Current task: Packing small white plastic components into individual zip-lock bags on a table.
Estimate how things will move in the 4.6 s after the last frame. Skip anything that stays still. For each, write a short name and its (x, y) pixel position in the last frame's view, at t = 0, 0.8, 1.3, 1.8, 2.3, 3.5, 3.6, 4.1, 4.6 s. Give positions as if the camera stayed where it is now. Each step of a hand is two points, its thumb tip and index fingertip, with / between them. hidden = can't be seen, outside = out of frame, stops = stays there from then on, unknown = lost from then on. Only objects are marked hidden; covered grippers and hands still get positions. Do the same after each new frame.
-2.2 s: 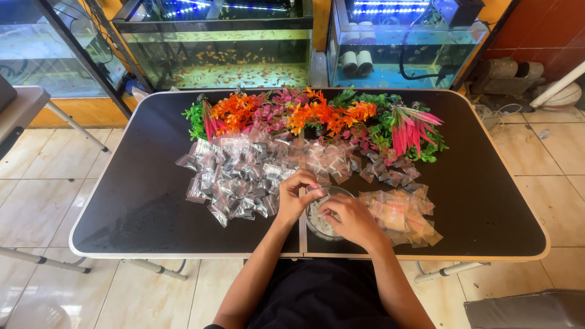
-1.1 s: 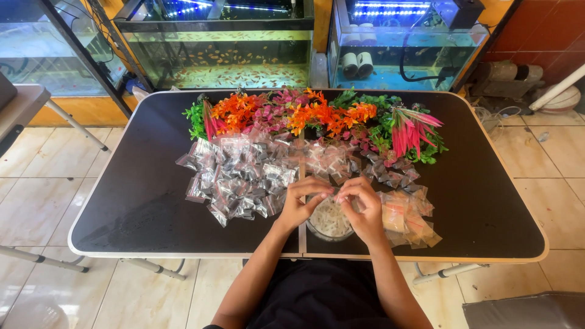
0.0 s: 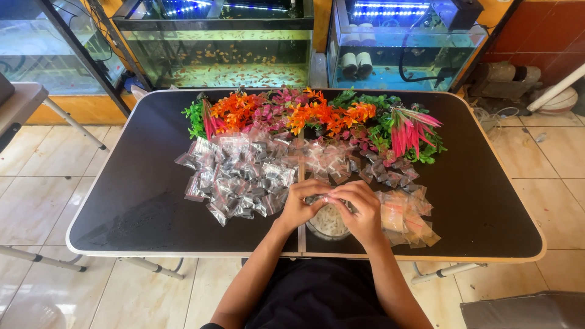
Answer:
right hand: (328, 195)/(329, 196) (334, 197)/(330, 194) (333, 197)/(333, 197) (331, 199)/(329, 194) (331, 202)/(329, 193) (328, 200)/(328, 193) (328, 203)/(328, 195) (323, 209)/(325, 201) (330, 198)/(327, 191)

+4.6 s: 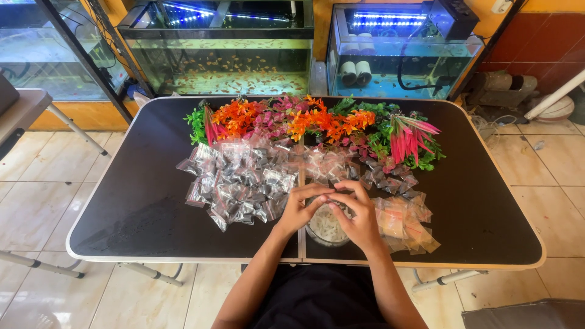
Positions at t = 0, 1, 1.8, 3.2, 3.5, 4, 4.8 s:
left hand: (328, 196)/(335, 191) (331, 201)/(330, 201) (332, 202)/(330, 202) (323, 193)/(321, 196) (324, 192)/(322, 195) (328, 194)/(327, 194) (332, 201)/(328, 201)
right hand: (330, 203)/(327, 196) (333, 204)/(338, 187) (336, 205)/(340, 196) (332, 200)/(344, 204) (332, 202)/(342, 207) (338, 201)/(341, 198) (333, 204)/(332, 204)

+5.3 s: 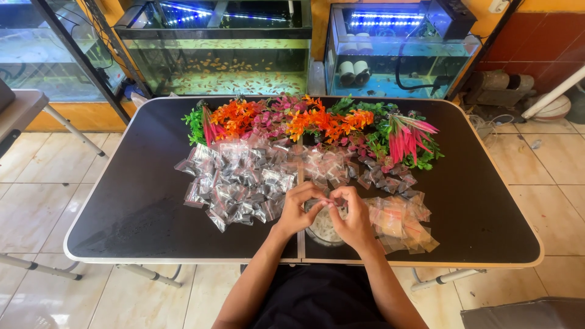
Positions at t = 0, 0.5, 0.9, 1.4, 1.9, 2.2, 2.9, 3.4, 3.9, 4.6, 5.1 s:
small clear zip-lock bag: (328, 203) (328, 202) (328, 201) (290, 182) (294, 181) (300, 178) (303, 176) (315, 163) (322, 165) (320, 166) hidden
left hand: (330, 201)/(327, 202) (329, 200)/(325, 201) (326, 197)/(325, 199) (298, 175)/(297, 175) (299, 177)/(299, 175) (307, 180)/(308, 171) (310, 174)/(312, 174) (318, 166)/(326, 156) (324, 171)/(332, 161) (323, 171)/(327, 163) (344, 205)/(344, 188)
right hand: (331, 205)/(334, 198) (331, 206)/(337, 199) (333, 204)/(340, 198) (355, 197)/(362, 190) (371, 216)/(379, 200) (373, 221)/(372, 211) (386, 208)/(378, 205) (383, 205)/(381, 203) (389, 203)/(383, 202) (392, 205)/(386, 205) (394, 199)/(390, 197)

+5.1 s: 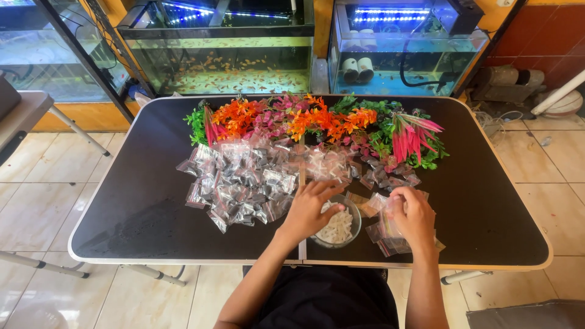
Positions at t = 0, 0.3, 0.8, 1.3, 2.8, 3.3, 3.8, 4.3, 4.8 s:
small clear zip-lock bag: hidden hidden hidden hidden (404, 205) (405, 197) (400, 194) (346, 210) (333, 209)
left hand: (345, 207)/(346, 189) (347, 215)/(344, 198) (353, 217)/(349, 195) (352, 220)/(350, 200) (351, 220)/(347, 203) (350, 220)/(346, 203) (350, 217)/(346, 202) (349, 217)/(346, 201) (340, 217)/(335, 201)
right hand: (397, 200)/(393, 198) (397, 196)/(393, 194) (385, 200)/(381, 191) (400, 195)/(394, 190) (415, 202)/(404, 200) (403, 200)/(403, 184) (394, 195)/(400, 190) (346, 213)/(346, 208) (337, 212)/(336, 211)

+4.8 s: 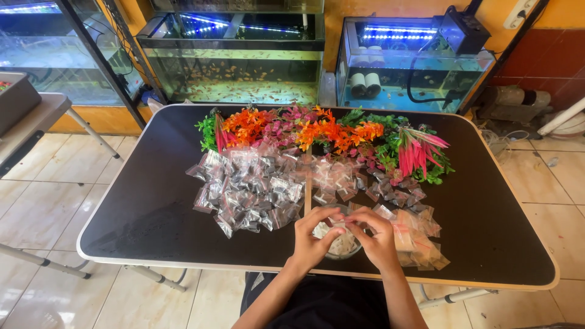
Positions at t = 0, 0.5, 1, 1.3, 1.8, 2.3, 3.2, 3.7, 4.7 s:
small clear zip-lock bag: (339, 219) (339, 223) (341, 228) (344, 228) (339, 230) (336, 222) (324, 222) (319, 221) (333, 232)
left hand: (347, 227)/(342, 211) (346, 230)/(341, 223) (350, 233)/(343, 220) (350, 232)/(349, 221) (348, 234)/(336, 228) (336, 221)/(348, 220) (332, 220)/(325, 218) (326, 218)/(317, 216) (340, 229)/(333, 226)
right hand: (343, 222)/(343, 221) (339, 232)/(338, 219) (339, 232)/(338, 223) (341, 229)/(344, 225) (341, 232)/(341, 222) (341, 236)/(339, 218) (330, 242)/(329, 232) (330, 238)/(327, 231) (329, 239)/(333, 229)

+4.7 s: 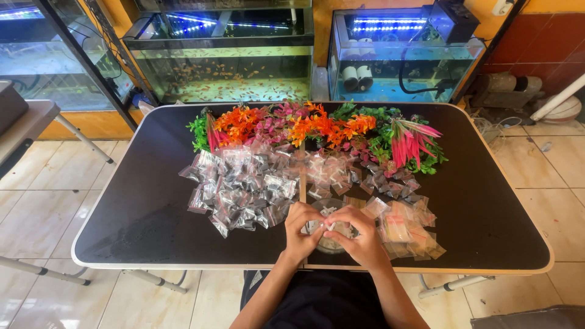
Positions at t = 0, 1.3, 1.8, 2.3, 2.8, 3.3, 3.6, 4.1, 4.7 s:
right hand: (322, 233)/(325, 222) (332, 228)/(328, 227) (336, 231)/(332, 229) (340, 230)/(339, 233) (334, 227)/(334, 228) (336, 225)/(335, 226) (334, 225)/(336, 224) (334, 223)/(329, 223) (329, 225)/(326, 220)

